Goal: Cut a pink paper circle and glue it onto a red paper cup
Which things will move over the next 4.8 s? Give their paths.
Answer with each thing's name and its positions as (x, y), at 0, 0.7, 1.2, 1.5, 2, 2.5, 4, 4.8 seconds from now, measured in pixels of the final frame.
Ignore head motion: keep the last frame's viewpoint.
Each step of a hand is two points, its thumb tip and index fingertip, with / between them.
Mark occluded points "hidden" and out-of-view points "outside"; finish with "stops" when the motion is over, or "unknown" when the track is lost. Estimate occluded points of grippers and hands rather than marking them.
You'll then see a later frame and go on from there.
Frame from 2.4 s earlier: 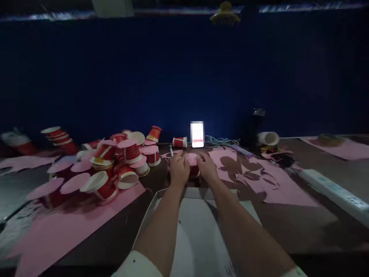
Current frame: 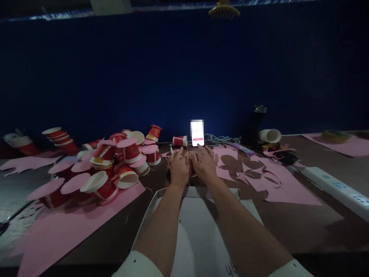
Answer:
left hand: (189, 157)/(189, 152) (179, 154)/(177, 146) (186, 157)/(185, 149) (186, 158)/(185, 149) (186, 158)/(185, 150) (187, 155)/(183, 146) (192, 158)/(188, 150) (189, 156)/(188, 149)
right hand: (192, 153)/(190, 154) (210, 147)/(211, 141) (200, 153)/(203, 148) stops

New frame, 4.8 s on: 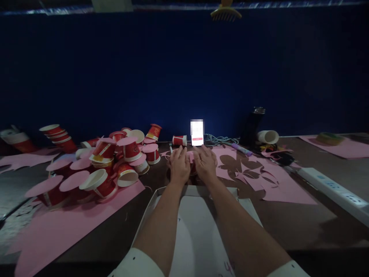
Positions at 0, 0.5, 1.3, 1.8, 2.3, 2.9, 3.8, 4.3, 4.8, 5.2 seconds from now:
left hand: (189, 156)/(188, 148) (189, 156)/(190, 151) (189, 155)/(188, 148) (188, 157)/(187, 150) (189, 157)/(188, 150) (179, 151)/(173, 147) (191, 157)/(189, 149) (191, 157)/(190, 150) (187, 154)/(186, 147) (189, 155)/(191, 150)
right hand: (196, 152)/(195, 147) (193, 153)/(193, 151) (199, 150)/(200, 144) (197, 154)/(198, 147) (197, 154)/(198, 148) (210, 148)/(212, 140) unknown

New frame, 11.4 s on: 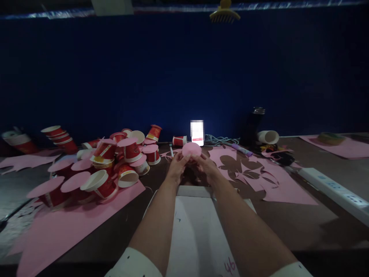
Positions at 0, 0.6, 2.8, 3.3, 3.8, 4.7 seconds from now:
red paper cup with pink circle: (191, 155) (181, 149) hidden (92, 153) stops
left hand: (190, 155)/(188, 150) (180, 151)/(177, 150) unknown
right hand: (193, 156)/(193, 149) (191, 155)/(197, 151) (191, 157)/(188, 159) (202, 155)/(198, 155) unknown

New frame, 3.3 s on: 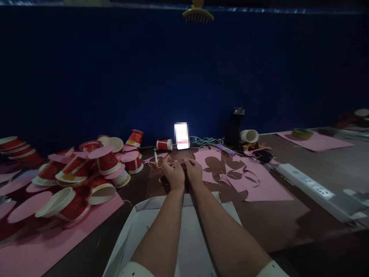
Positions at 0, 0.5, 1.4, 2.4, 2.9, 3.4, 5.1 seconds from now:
pink paper sheet with cutouts: (239, 173) (239, 173) (239, 173) (239, 173) (243, 177) (233, 181) (215, 176)
left hand: (174, 159)/(170, 153) (166, 163)/(165, 156) (148, 183)/(150, 184) (181, 176)/(181, 172) stops

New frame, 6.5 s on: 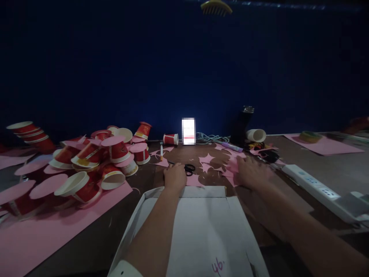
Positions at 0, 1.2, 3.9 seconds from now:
black-handled scissors: (188, 168) (197, 172) (242, 167)
pink paper sheet with cutouts: (245, 166) (260, 168) (260, 168)
left hand: (184, 169)/(185, 168) (191, 173)/(197, 166) (186, 165)/(189, 161)
right hand: (233, 167)/(236, 159) (211, 168)/(208, 162) unknown

